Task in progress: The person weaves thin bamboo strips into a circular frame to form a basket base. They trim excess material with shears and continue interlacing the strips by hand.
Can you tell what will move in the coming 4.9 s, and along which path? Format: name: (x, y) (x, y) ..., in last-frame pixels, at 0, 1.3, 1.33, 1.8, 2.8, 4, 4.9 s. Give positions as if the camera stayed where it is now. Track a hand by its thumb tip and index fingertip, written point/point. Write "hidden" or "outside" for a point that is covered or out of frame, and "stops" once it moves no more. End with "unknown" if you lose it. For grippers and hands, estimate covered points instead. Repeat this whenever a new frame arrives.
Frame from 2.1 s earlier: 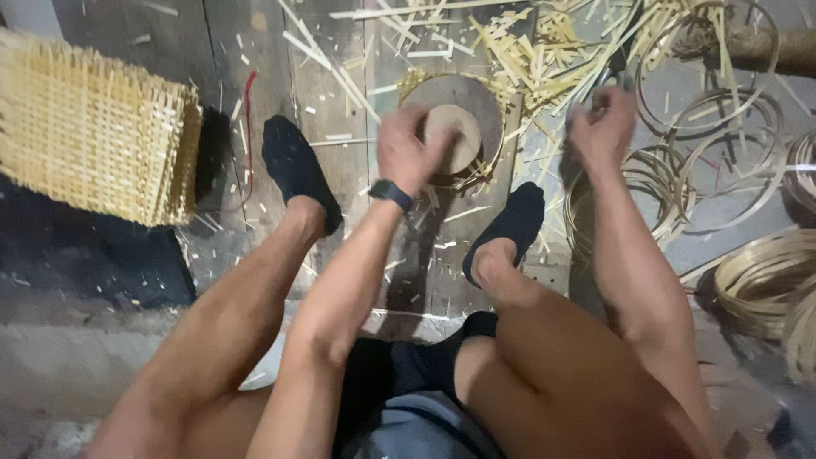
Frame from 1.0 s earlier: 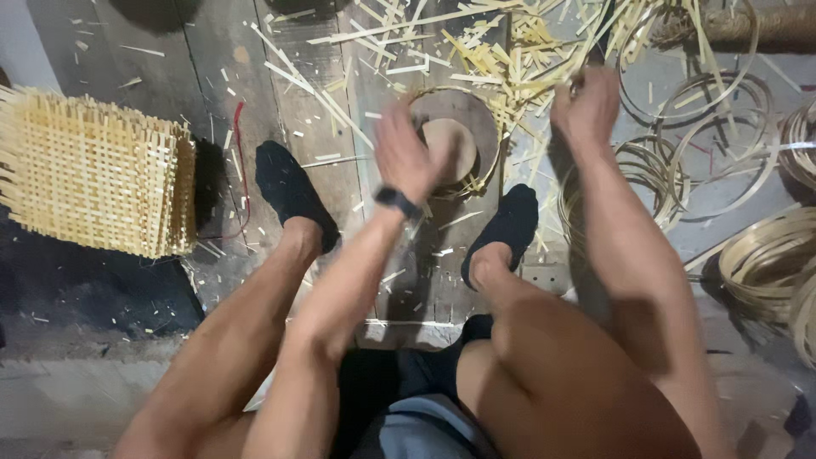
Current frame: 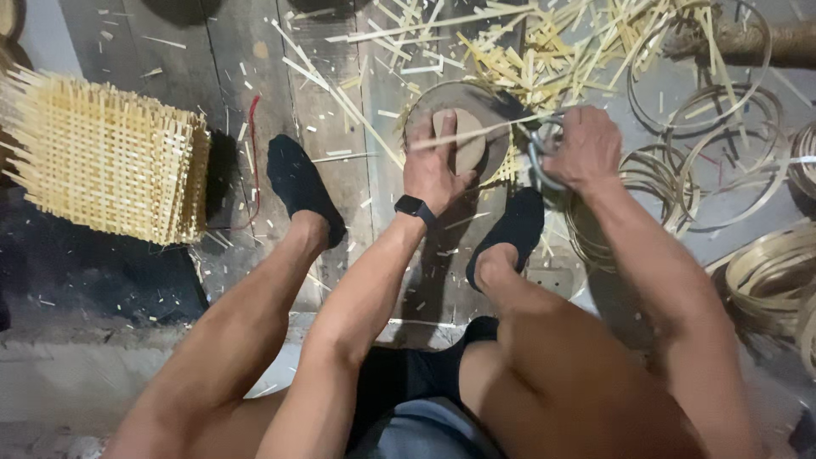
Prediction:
round wooden mold with raised center: (458, 134) (454, 141) (454, 142) (448, 143) (444, 144) (444, 150) (441, 156)
large metal shears: (528, 125) (537, 115) (537, 115) (527, 115) (517, 115) (501, 113) (593, 70)
long thin bamboo offcut: (482, 130) (487, 121) (487, 122) (479, 127) (534, 132) (514, 93) hidden
left hand: (471, 177)/(452, 111) (460, 178)/(445, 112) (459, 179)/(443, 112) (467, 181)/(449, 121) (457, 183)/(445, 115) (454, 192)/(455, 126) (435, 172)/(431, 125)
right hand: (548, 148)/(567, 124) (569, 138)/(578, 116) (565, 134)/(578, 115) (560, 131)/(573, 115) (552, 128)/(564, 115) (534, 132)/(554, 110) (576, 105)/(607, 75)

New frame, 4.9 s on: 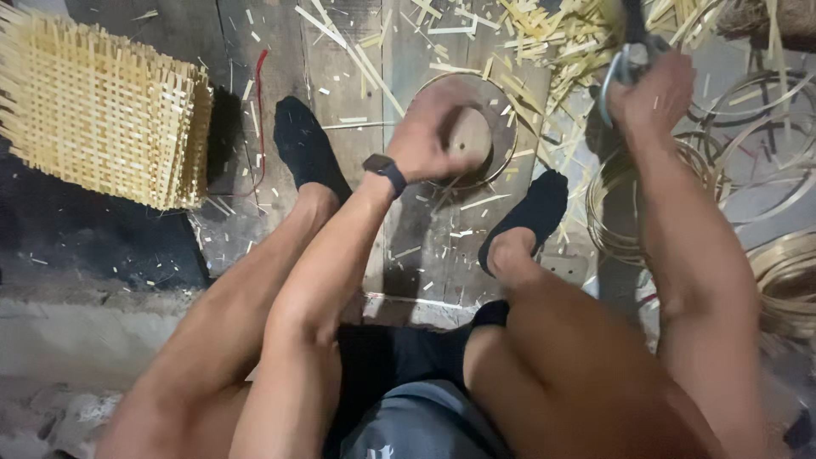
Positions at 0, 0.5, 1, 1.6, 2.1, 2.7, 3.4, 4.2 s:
round wooden mold with raised center: (463, 130) (475, 139) (622, 90) (628, 84) (621, 84) stops
large metal shears: (635, 45) (617, 14) stops
round woven bamboo mat: hidden hidden (439, 148) (445, 141) (457, 125) (462, 134) (465, 146) (455, 159)
thin bamboo hoop: (463, 130) (478, 132) (443, 147) (451, 141) (459, 125) (460, 136) (464, 131) (455, 162)
left hand: (455, 147)/(455, 96) (423, 101)/(435, 97) (389, 107)/(406, 114) (391, 99)/(404, 108) (413, 118)/(408, 106) (449, 94)/(443, 86) (382, 70)/(395, 89) (421, 128)/(424, 122)
right hand: (608, 82)/(646, 52) (449, 184)/(465, 116) (666, 114)/(661, 65) (596, 88)/(641, 50) (510, 119)/(521, 113) (504, 121)/(521, 118) (518, 125)/(535, 136) (505, 156)/(522, 169)

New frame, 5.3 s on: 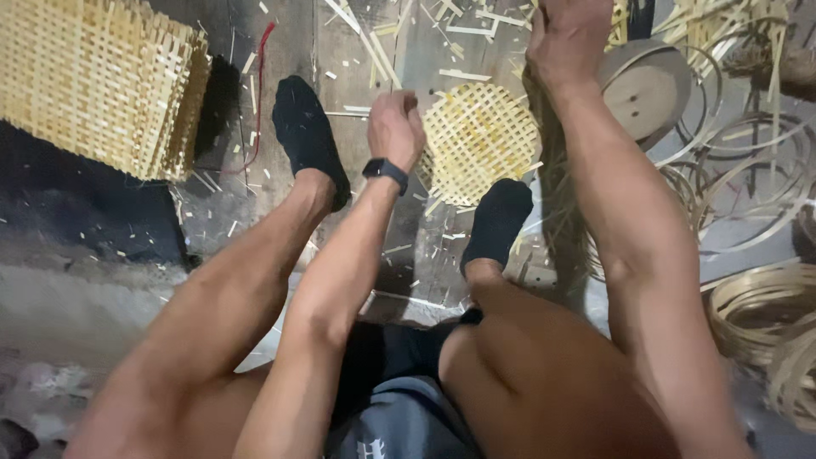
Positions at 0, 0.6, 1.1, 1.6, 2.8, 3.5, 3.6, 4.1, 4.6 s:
round woven bamboo mat: (477, 144) (474, 135) (483, 136) (479, 129) (482, 133) (483, 133) (482, 132) (488, 131) (493, 135)
short flat bamboo strip: hidden (584, 69) (499, 63) (481, 67) (477, 79) (471, 80) stops
left hand: (417, 114)/(413, 100) (438, 114)/(438, 88) (465, 108)/(465, 92) (464, 114)/(465, 93) (464, 109)/(466, 92) (467, 101)/(467, 88) (467, 104)/(467, 88) (469, 102)/(454, 87) (471, 103)/(455, 90)

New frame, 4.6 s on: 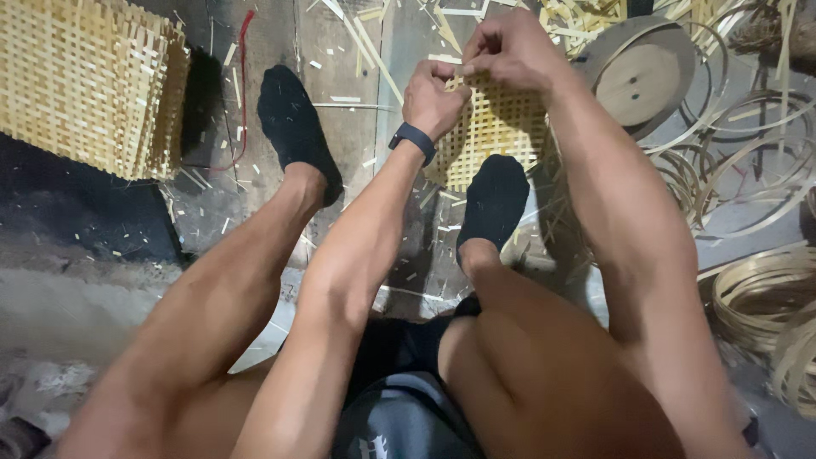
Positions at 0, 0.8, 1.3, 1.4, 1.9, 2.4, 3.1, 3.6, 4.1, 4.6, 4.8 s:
short flat bamboo strip: (464, 66) (468, 49) (470, 48) (470, 48) (471, 56) (465, 54) (459, 55) stops
left hand: (465, 89)/(448, 75) (465, 91)/(458, 83) (464, 87)/(458, 83) (465, 88)/(459, 84) (466, 88)/(458, 79) (460, 107)/(460, 77) (459, 95)/(460, 88) (459, 101)/(459, 78) (456, 99)/(453, 74) (459, 98)/(448, 71) (458, 98)/(445, 73)
right hand: (466, 70)/(472, 60) (465, 56)/(478, 59) (468, 55)/(479, 56) (468, 55)/(477, 56) outside outside (477, 73)/(480, 63) (474, 70)/(475, 61) (473, 68)/(474, 59) (477, 82)/(483, 72) (476, 84)/(480, 72)

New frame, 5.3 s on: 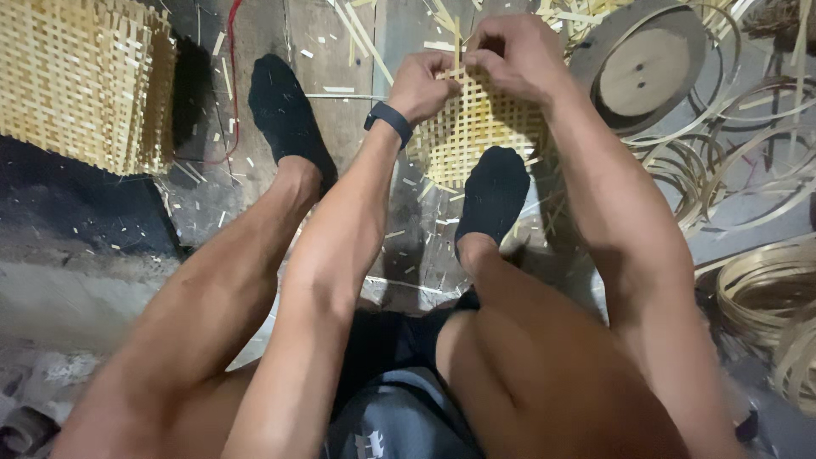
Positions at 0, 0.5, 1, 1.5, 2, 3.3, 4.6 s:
left hand: (458, 88)/(459, 72) (462, 92)/(461, 75) (460, 95)/(460, 74) (462, 93)/(456, 81) (465, 89)/(458, 82) (463, 89)/(466, 73) (449, 101)/(450, 78)
right hand: (469, 58)/(475, 52) (469, 66)/(473, 55) (469, 68)/(468, 57) (467, 67)/(467, 56) (469, 74)/(467, 64) (470, 72)/(478, 59) (464, 77)/(469, 63)

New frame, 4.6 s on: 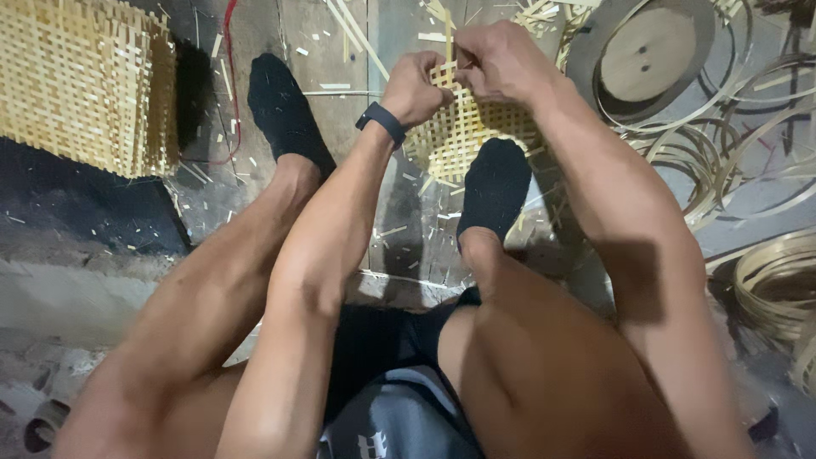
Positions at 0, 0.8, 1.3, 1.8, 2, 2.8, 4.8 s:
left hand: (448, 95)/(450, 72) (454, 89)/(451, 71) (458, 85)/(451, 61) (455, 83)/(447, 69) (459, 81)/(449, 70) (438, 62)/(438, 61) (441, 70)/(439, 74)
right hand: (462, 71)/(466, 56) (469, 65)/(463, 58) (464, 63)/(463, 57) (462, 68)/(462, 58) (461, 60)/(463, 55) (463, 46)/(467, 47) unknown

